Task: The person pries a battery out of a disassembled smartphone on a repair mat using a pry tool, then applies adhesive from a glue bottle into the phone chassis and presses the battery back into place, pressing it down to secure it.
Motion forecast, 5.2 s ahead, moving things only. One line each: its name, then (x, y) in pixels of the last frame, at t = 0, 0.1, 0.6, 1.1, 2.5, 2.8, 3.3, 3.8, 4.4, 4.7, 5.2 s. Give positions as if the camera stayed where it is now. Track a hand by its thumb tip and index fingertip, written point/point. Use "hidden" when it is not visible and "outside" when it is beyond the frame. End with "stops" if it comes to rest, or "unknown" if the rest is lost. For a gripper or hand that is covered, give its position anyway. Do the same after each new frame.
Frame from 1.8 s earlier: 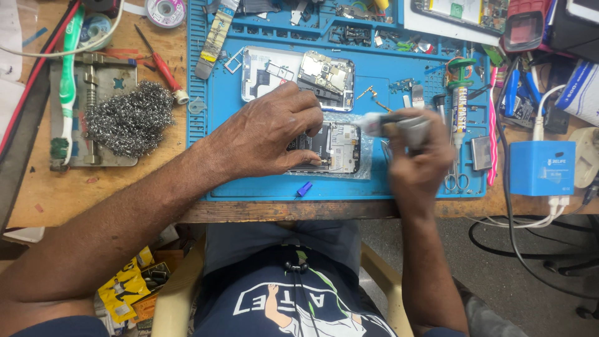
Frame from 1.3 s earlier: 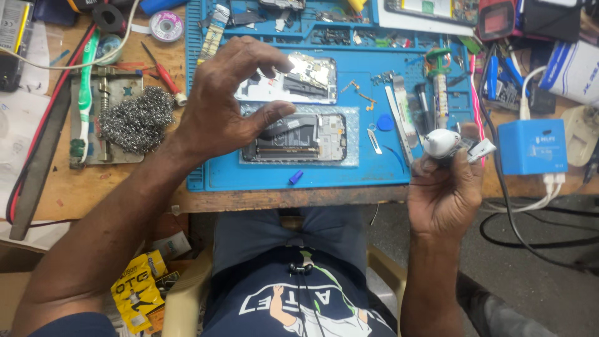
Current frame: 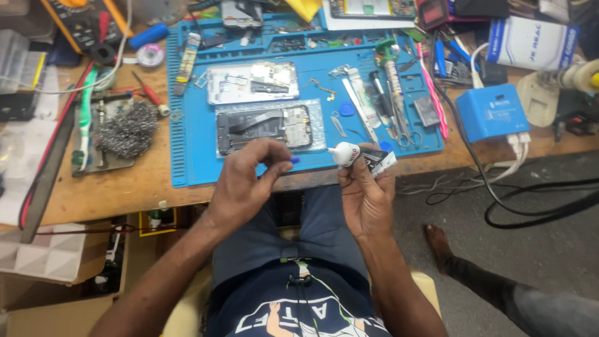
black and white glue tube: (365, 157) (358, 154) (333, 146) (333, 147) (352, 145) (342, 154) (102, 93) (114, 98) (128, 103) stops
small blue glue cap: (294, 160) (274, 135) (266, 130) (270, 131) (286, 131) (290, 140) (92, 46) (123, 65) (158, 87) stops
small gold flex cable: (327, 92) (327, 92) (327, 92) (327, 92) (327, 92) (327, 92) (327, 92) (327, 92) (327, 107) (327, 115) (324, 112)
left hand: (287, 163)/(286, 151) (280, 143)/(281, 127) (266, 136)/(266, 129) (269, 137)/(270, 129) (283, 137)/(284, 127) (293, 142)/(298, 136) (88, 45)/(97, 43) (172, 76)/(157, 55) (311, 82)/(312, 81) (317, 93)/(322, 118) (319, 99)/(320, 112)
right hand: (362, 160)/(363, 146) (355, 158)/(351, 144) (328, 147)/(325, 133) (327, 149)/(327, 134) (339, 145)/(342, 133) (320, 153)/(333, 141) (366, 106)/(369, 99) (344, 93)/(342, 90) (345, 94)/(350, 87) (337, 114)/(341, 111) (338, 113)/(340, 108)

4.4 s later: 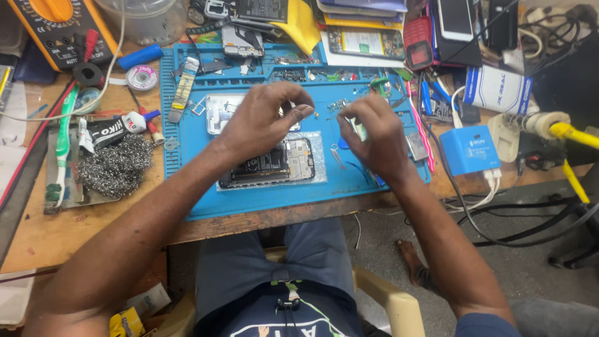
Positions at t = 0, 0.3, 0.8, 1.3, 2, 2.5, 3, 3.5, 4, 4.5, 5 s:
small gold flex cable: (325, 138) (325, 146) (321, 141) (313, 117) hidden hidden hidden (308, 131) (300, 129) (292, 127) (285, 129)
left hand: (309, 111)/(308, 109) (315, 123)/(318, 145) (316, 129)/(315, 140) (307, 122)/(309, 134) (259, 159)/(262, 139) unknown
right hand: (339, 123)/(344, 117) (335, 144)/(340, 142) (334, 142)/(339, 139) (332, 133)/(334, 128) (323, 151)/(321, 143) unknown

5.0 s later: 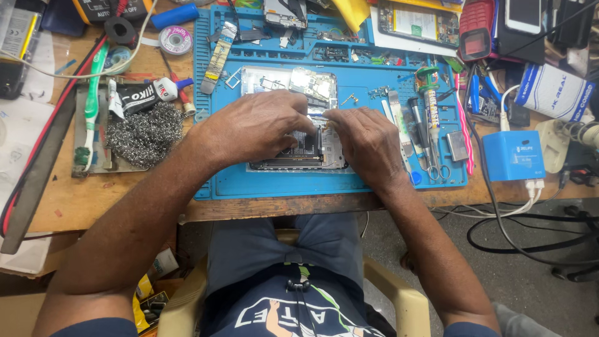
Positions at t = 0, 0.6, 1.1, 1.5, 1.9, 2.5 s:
small gold flex cable: (316, 114) (313, 118) (312, 117) (352, 138) (388, 157) (383, 156)
left hand: (294, 148)/(312, 134) (306, 123)/(311, 103) (290, 120)/(301, 116) (256, 134)/(266, 123) (233, 167)/(251, 148) (232, 168)/(250, 149)
right hand: (334, 123)/(329, 114) (332, 126)/(327, 116) (331, 127)/(326, 118) (375, 128)/(378, 121) (389, 163)/(397, 160) (385, 162)/(392, 160)

